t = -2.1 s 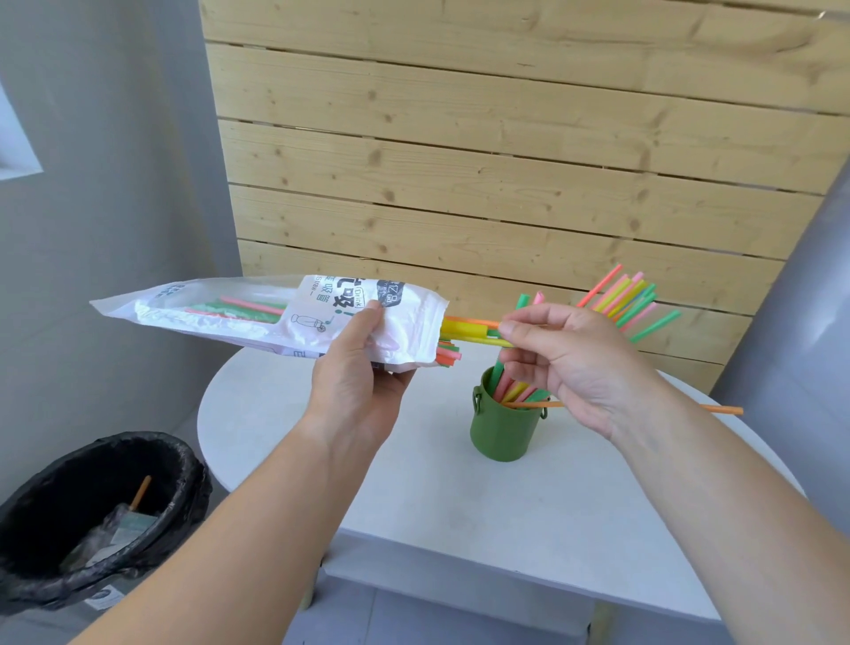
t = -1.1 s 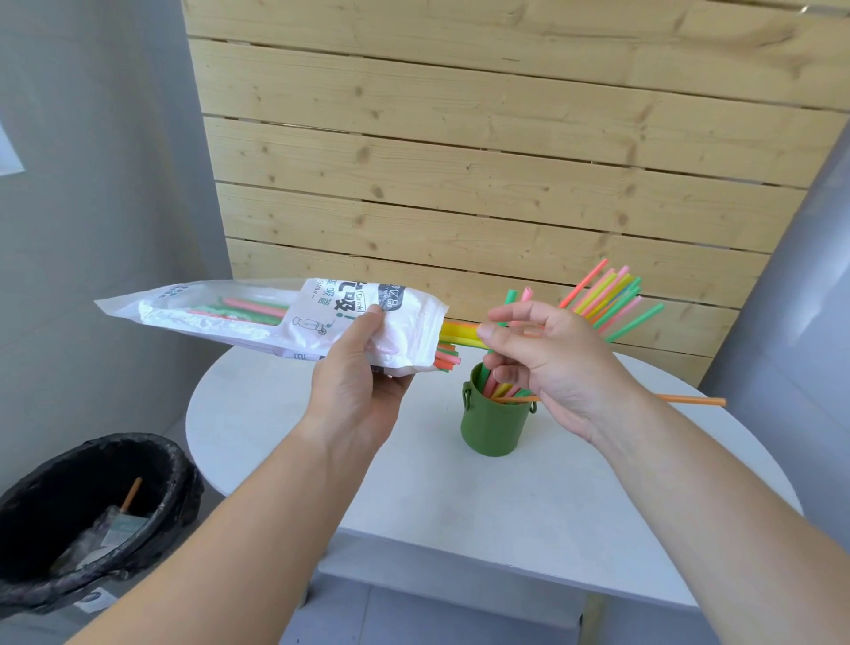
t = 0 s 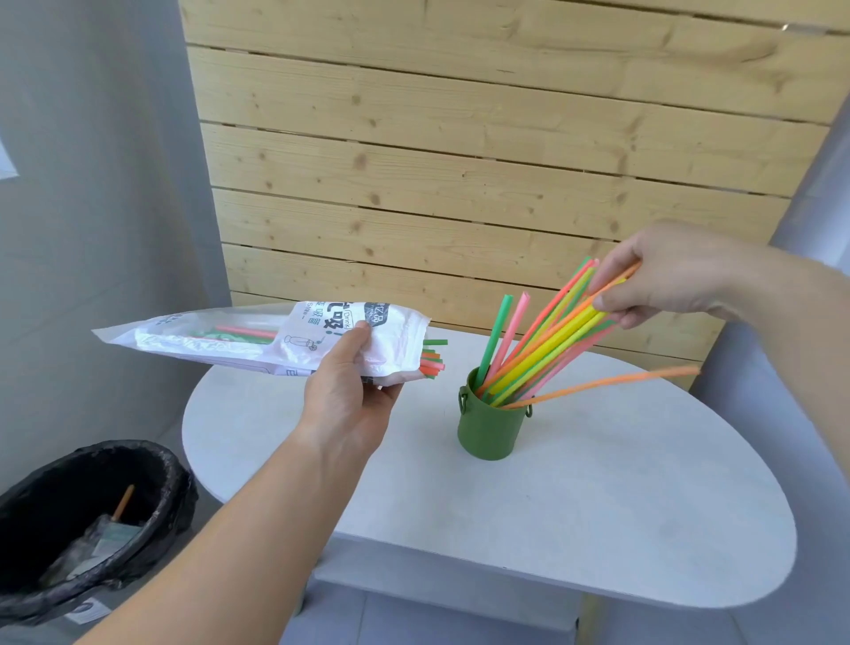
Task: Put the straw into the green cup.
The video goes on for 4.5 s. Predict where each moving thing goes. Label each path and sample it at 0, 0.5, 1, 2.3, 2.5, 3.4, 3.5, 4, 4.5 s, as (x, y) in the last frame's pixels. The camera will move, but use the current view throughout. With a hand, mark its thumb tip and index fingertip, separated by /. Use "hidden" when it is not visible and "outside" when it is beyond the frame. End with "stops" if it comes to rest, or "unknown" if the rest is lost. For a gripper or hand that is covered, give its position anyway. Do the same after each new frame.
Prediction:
white plastic straw wrapper: (279, 339) (283, 339) (284, 339) (276, 331) (281, 333) (281, 337) (271, 336) (252, 336) (239, 345)
bunch of yellow and orange straws: (555, 335) (527, 354) (538, 362) hidden hidden hidden hidden hidden hidden
bunch of pink, orange and green straws: (266, 335) (263, 334) (267, 334) (438, 351) (439, 351) (436, 347) (430, 342) (448, 338) (516, 316)
left hand: (377, 327)/(383, 327) (380, 327)/(391, 330) (382, 325)/(392, 325) (379, 315)/(378, 309) (382, 316)/(384, 310) (381, 322)/(386, 318) (372, 319)/(376, 322) (357, 319)/(357, 319) (343, 323)/(345, 322)
right hand: (597, 301)/(594, 297) (532, 308)/(555, 292) (551, 252)/(581, 215) (491, 308)/(494, 355) (488, 314)/(484, 348) (484, 313)/(483, 351) (493, 303)/(495, 342) (541, 294)/(535, 329) (594, 261)/(595, 293)

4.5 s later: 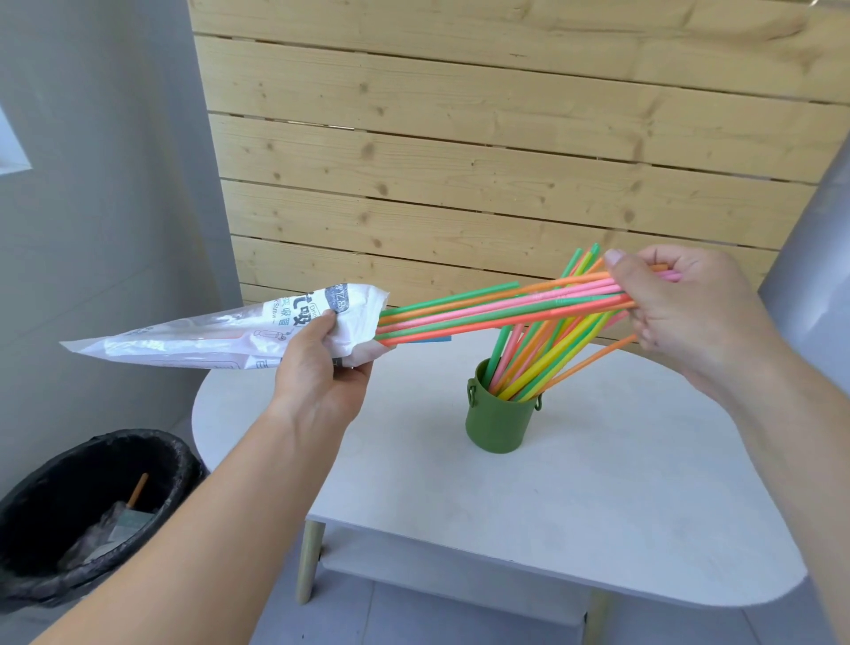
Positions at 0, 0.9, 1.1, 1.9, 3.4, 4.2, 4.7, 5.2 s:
bunch of pink, orange and green straws: (525, 306) (620, 286) (617, 295) (639, 320) (586, 329) stops
bunch of green and blue straws: (405, 317) (405, 324) (403, 323) (413, 331) (417, 335) (412, 338) (443, 317) (546, 274)
right hand: (607, 249)/(608, 282) (682, 200)/(683, 225) (670, 222)/(676, 244) (685, 247)/(688, 264) (474, 332)/(487, 398) (434, 311)/(429, 330) (460, 301)/(464, 301) (580, 234)/(585, 246)

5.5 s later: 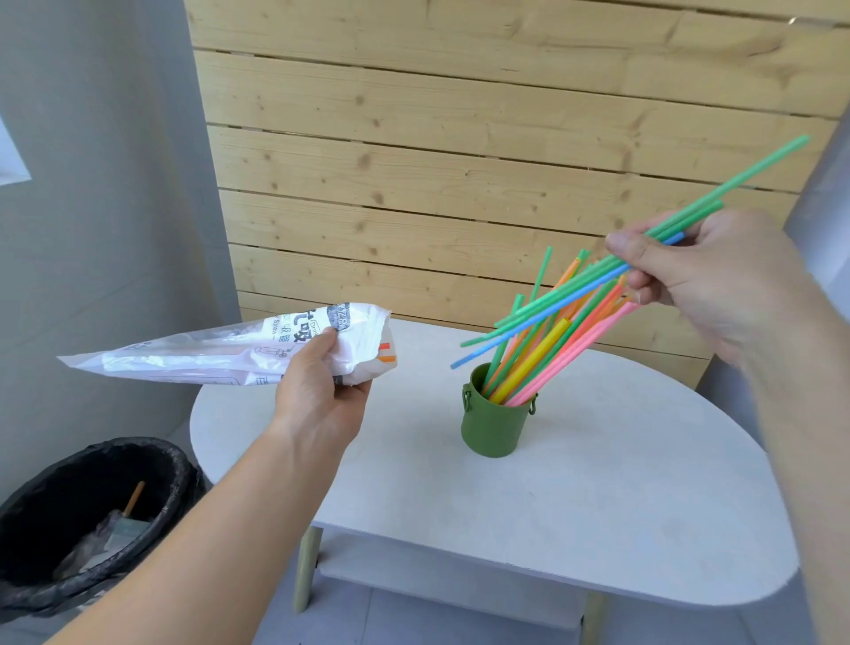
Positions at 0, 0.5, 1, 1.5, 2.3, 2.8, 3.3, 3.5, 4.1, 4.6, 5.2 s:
white plastic straw wrapper: (246, 350) (248, 347) (254, 343) (257, 342) (265, 338) (273, 302) (281, 268) (266, 303) (264, 320) (238, 332) (245, 339)
bunch of green and blue straws: (598, 273) (552, 324) (525, 317) (521, 326) (525, 333) stops
bunch of red, green and orange straws: hidden hidden hidden hidden hidden (266, 297) (291, 271) (435, 361) (420, 347) (489, 318) (588, 319)
bunch of thick purple and pink straws with thin ones: hidden hidden hidden hidden hidden (226, 294) (247, 257) (226, 293) hidden hidden hidden
left hand: (348, 330)/(345, 325) (351, 331)/(354, 327) (352, 328)/(356, 324) (353, 328)/(357, 325) (356, 326)/(362, 320) (383, 307)/(389, 302) (403, 309)/(402, 294) (379, 303)/(383, 298) (360, 305)/(368, 303) (337, 310)/(340, 311) (345, 320)/(347, 319)
right hand: (606, 234)/(615, 243) (544, 292)/(553, 302) (517, 295)/(535, 301) (512, 296)/(523, 309) (546, 244)/(608, 222) (478, 314)/(451, 364) (459, 344)/(449, 375) (452, 352)/(446, 369) (451, 342)/(448, 347) (562, 301)/(561, 305) (655, 287)/(660, 296)

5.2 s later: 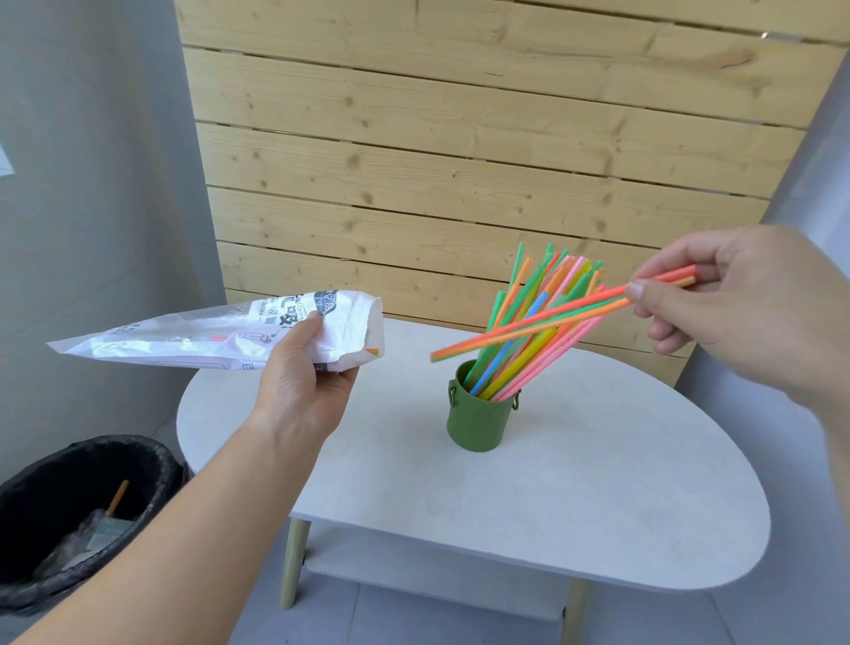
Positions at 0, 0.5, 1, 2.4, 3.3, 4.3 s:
white plastic straw wrapper: (234, 334) (239, 333) (251, 330) (294, 237) (271, 257) (246, 263)
bunch of red, green and orange straws: (564, 314) (598, 321) (542, 344) (551, 348) stops
bunch of thick purple and pink straws with thin ones: hidden hidden hidden (302, 248) (446, 386) (428, 354)
left hand: (333, 316)/(335, 315) (338, 316)/(337, 312) (350, 318)/(351, 313) (417, 321)/(416, 300) (389, 304)/(390, 282) (361, 288)/(370, 274)
right hand: (628, 285)/(632, 292) (646, 286)/(642, 271) (565, 300)/(574, 316) (456, 351)/(415, 343) (433, 352)/(429, 365) (449, 349)/(445, 353)

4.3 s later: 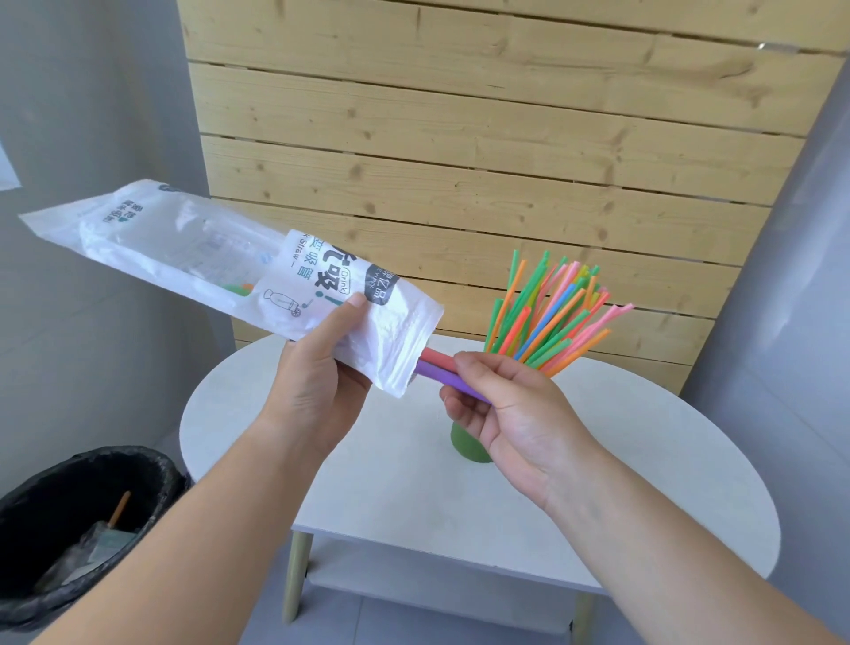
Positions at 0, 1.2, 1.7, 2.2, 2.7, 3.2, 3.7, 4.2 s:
white plastic straw wrapper: (250, 275) (266, 329) (286, 326) (293, 326) (298, 329) stops
bunch of thick purple and pink straws with thin ones: (432, 366) (611, 357) (584, 373) (528, 371) (524, 371) (510, 369) (509, 368) (502, 393)
left hand: (364, 300)/(373, 285) (356, 314)/(355, 306) (364, 311)/(367, 303) (354, 310)/(364, 302) (362, 316)/(368, 306) (364, 313)/(369, 304) stops
right hand: (452, 361)/(449, 364) (670, 338)/(671, 336) (605, 346)/(609, 348) (536, 348)/(550, 348) (528, 333)/(549, 319) (518, 345)/(536, 318) (508, 343)/(539, 314) (507, 346)/(522, 310)

